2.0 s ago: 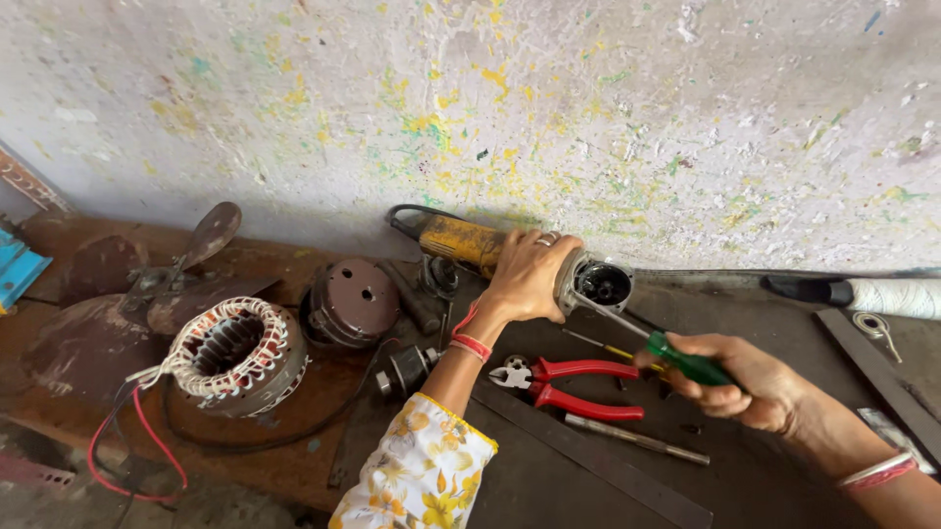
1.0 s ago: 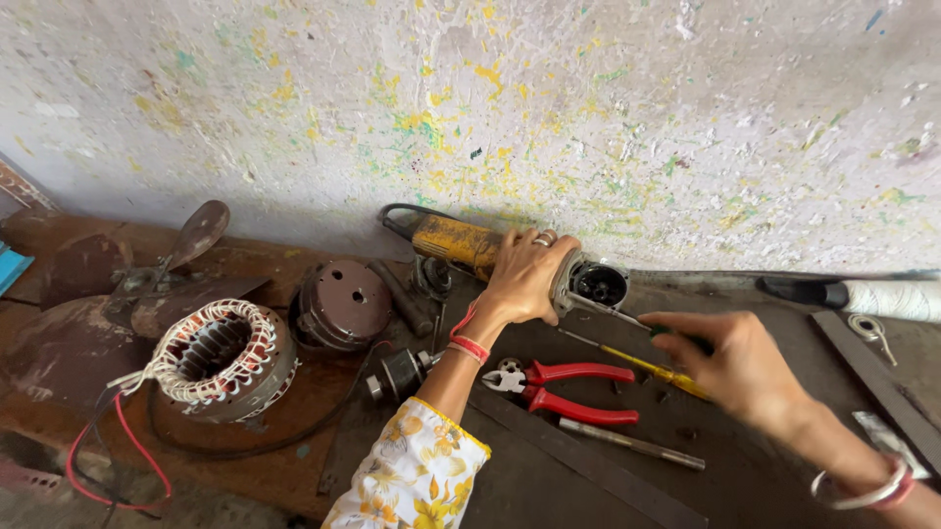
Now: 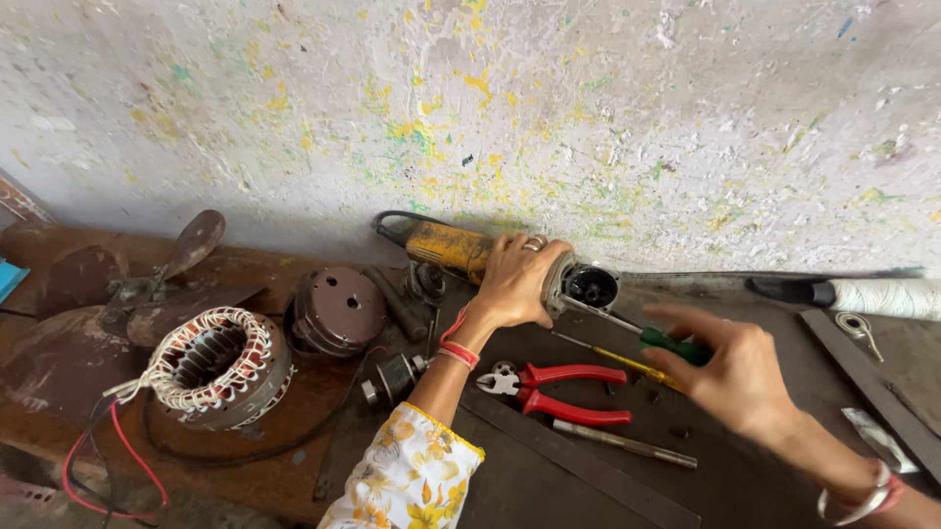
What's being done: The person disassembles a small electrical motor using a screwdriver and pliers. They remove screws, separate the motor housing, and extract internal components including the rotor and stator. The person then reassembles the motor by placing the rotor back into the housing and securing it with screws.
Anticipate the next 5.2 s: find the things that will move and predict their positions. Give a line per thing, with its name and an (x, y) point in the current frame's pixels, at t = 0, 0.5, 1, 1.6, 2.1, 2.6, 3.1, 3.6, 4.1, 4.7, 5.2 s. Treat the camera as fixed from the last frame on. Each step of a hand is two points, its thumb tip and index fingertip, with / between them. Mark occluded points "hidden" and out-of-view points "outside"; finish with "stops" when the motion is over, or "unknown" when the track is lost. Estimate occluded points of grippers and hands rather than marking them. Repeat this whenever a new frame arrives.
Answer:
green-handled screwdriver: (647, 335) (649, 328) (650, 331) (646, 338) (649, 335) (652, 334) (652, 324) (650, 328) (678, 328) (691, 309) (688, 312)
left hand: (550, 327)/(568, 247) (550, 324)/(567, 246) (550, 324)/(567, 244) (552, 323)/(568, 246) (552, 323)/(568, 243) (552, 327)/(568, 246) (550, 324)/(565, 246) (546, 325)/(563, 247) (555, 305)/(565, 285) (562, 307)/(562, 297) (564, 303)/(562, 299)
right hand: (661, 340)/(652, 307) (661, 350)/(649, 317) (655, 344)/(644, 320) (653, 345)/(634, 339) (658, 344)/(643, 337) (662, 343)/(658, 316) (662, 339)/(659, 303) (655, 335)/(658, 315) (680, 338)/(690, 320) (685, 326)/(709, 305) (684, 328)/(705, 307)

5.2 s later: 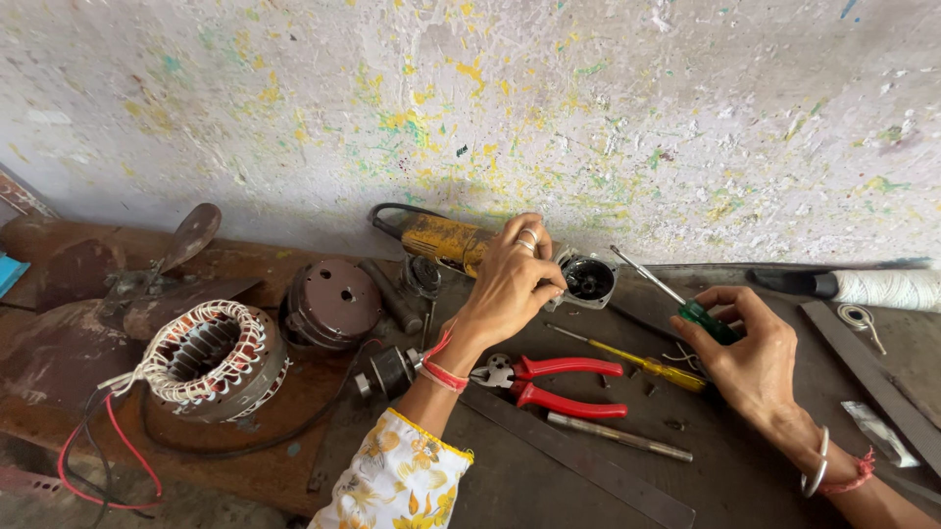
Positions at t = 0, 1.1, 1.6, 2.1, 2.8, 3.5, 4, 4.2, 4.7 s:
green-handled screwdriver: (685, 306) (653, 325) (651, 326) (651, 327) (645, 328) (652, 319) (649, 330) (649, 326) (684, 310)
left hand: (559, 296)/(556, 292) (554, 307)/(555, 283) (555, 308)/(555, 284) (557, 306)/(555, 286) (599, 321)/(594, 304) (572, 308)/(576, 259) (557, 300)/(560, 279) (556, 301)/(560, 278) (562, 299)/(556, 288)
right hand: (680, 322)/(703, 300) (663, 341)/(666, 312) (658, 343)/(664, 316) (660, 334)/(668, 330) (657, 347)/(650, 315) (670, 346)/(675, 312) (654, 349)/(676, 326) (655, 345)/(657, 318) (684, 327)/(694, 298)

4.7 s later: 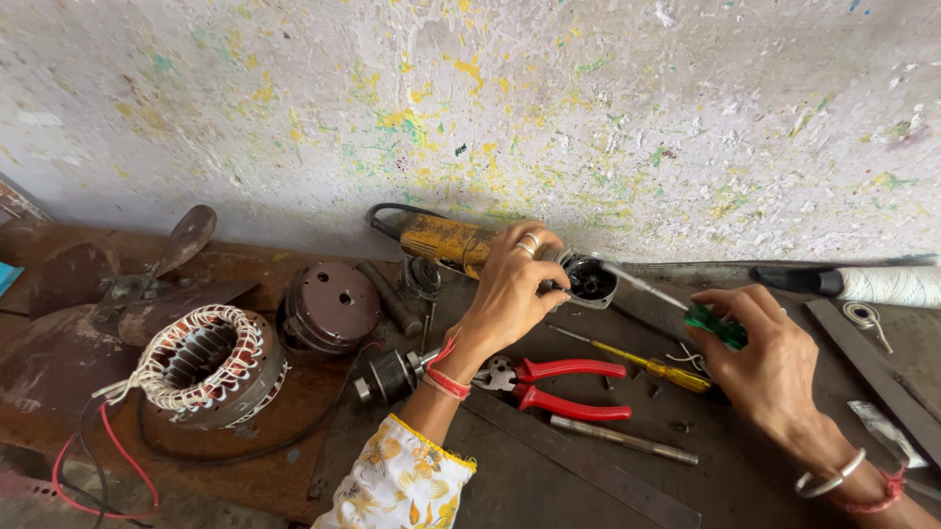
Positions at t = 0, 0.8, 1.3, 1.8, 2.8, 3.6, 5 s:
green-handled screwdriver: (690, 312) (703, 300) (682, 307) (674, 302) (648, 313) (649, 308) (638, 335)
long dark screw: (566, 294) (605, 352) (631, 391) stops
left hand: (565, 301)/(559, 290) (641, 399)/(655, 374) (537, 292)/(551, 226) (543, 302)/(554, 249) (540, 263)/(550, 265) (544, 243)/(542, 261) (545, 248)/(551, 258)
right hand: (690, 329)/(700, 300) (699, 320)/(712, 291) (689, 329)/(700, 303) (686, 321)/(694, 291) (660, 332)/(661, 302) (666, 297)/(650, 337) (643, 313)/(677, 363)

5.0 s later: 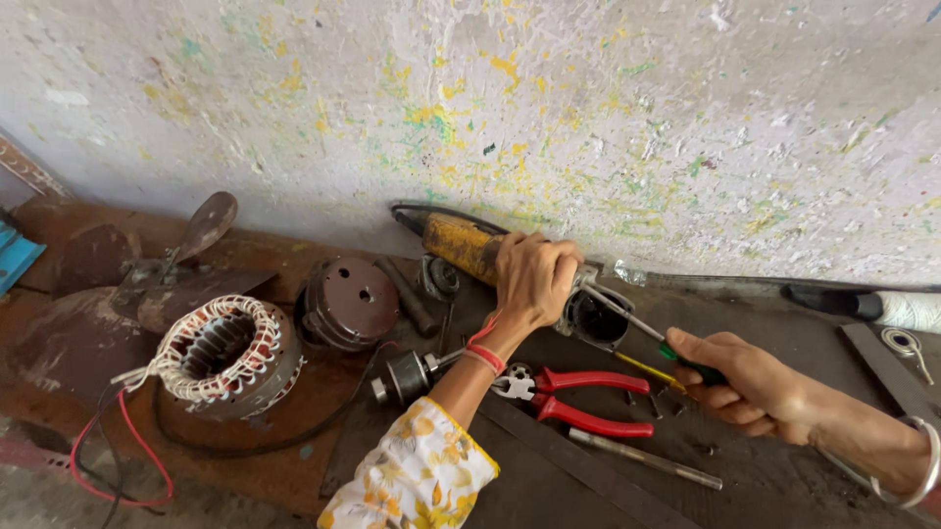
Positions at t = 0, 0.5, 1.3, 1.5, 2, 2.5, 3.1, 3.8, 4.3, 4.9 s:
green-handled screwdriver: (666, 345) (678, 320) (682, 316) (680, 315) (681, 316) (681, 315) (682, 316) (677, 326) (684, 311) (693, 317)
right hand: (673, 323)/(707, 378) (672, 338)/(714, 346) (704, 340)/(714, 314) (699, 326)/(710, 304) (695, 337)/(701, 308) (687, 335)/(692, 303) (693, 340)/(690, 305) (693, 358)/(694, 319) (691, 343)/(696, 307) (696, 333)/(699, 298)

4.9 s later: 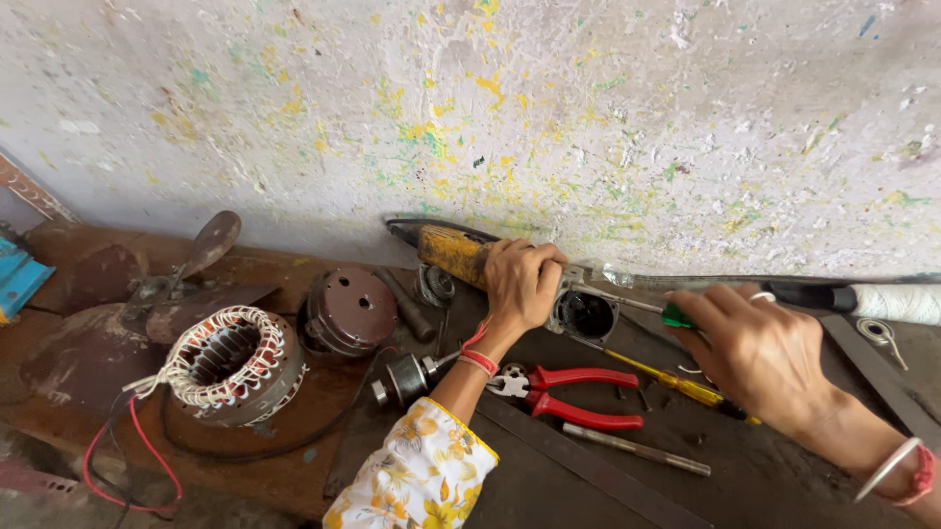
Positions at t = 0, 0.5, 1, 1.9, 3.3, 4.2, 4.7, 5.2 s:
green-handled screwdriver: (666, 312) (663, 314) (667, 308) (683, 307) (683, 318) stops
long dark screw: hidden hidden hidden hidden hidden hidden (573, 303) (634, 362)
left hand: (551, 258)/(559, 262) (550, 258)/(558, 264) (551, 259)/(559, 263) (565, 278)/(572, 271) (565, 299)/(564, 291) (564, 302)/(563, 295) (571, 304)/(563, 296) (640, 374)/(635, 356)
right hand: (670, 325)/(671, 294) (663, 320)/(679, 303) (655, 316)/(679, 293) (659, 305)/(668, 301) (672, 322)/(679, 313) stops

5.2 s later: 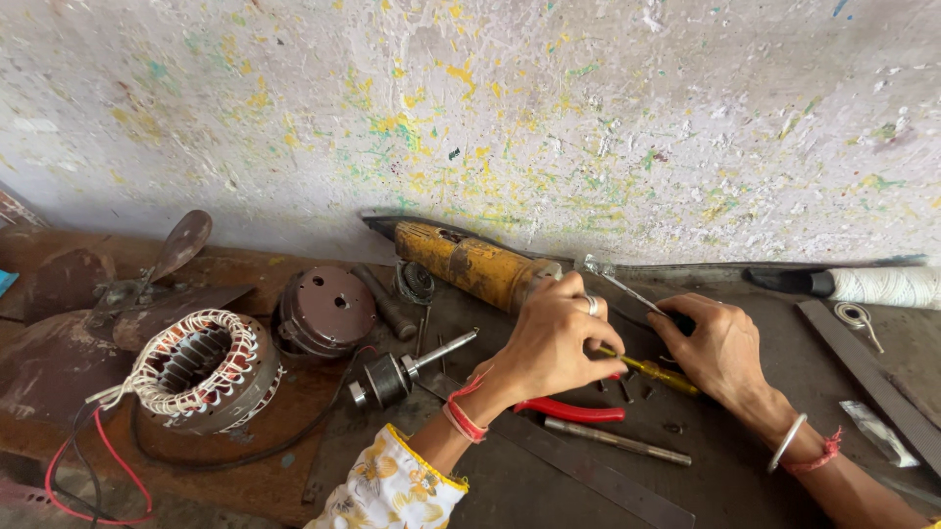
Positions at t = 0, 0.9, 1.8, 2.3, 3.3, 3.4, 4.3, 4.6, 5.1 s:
green-handled screwdriver: (668, 317) (679, 288) (664, 295) (648, 311) (641, 314) (643, 312) (637, 320) stops
long dark screw: (617, 357) (608, 385) stops
left hand: (621, 370)/(615, 352) (513, 258)/(507, 232) (542, 257)/(542, 245) (530, 257)/(538, 273) (526, 261)/(539, 272) (527, 262)/(540, 272) (536, 261)/(542, 277) stops
right hand: (653, 318)/(660, 307) (663, 303)/(667, 286) (665, 313)/(668, 280) (661, 325)/(657, 297) (651, 328)/(646, 299) (651, 329)/(646, 299) (650, 310)/(633, 335) (640, 322)/(643, 321) (649, 305)/(646, 344)

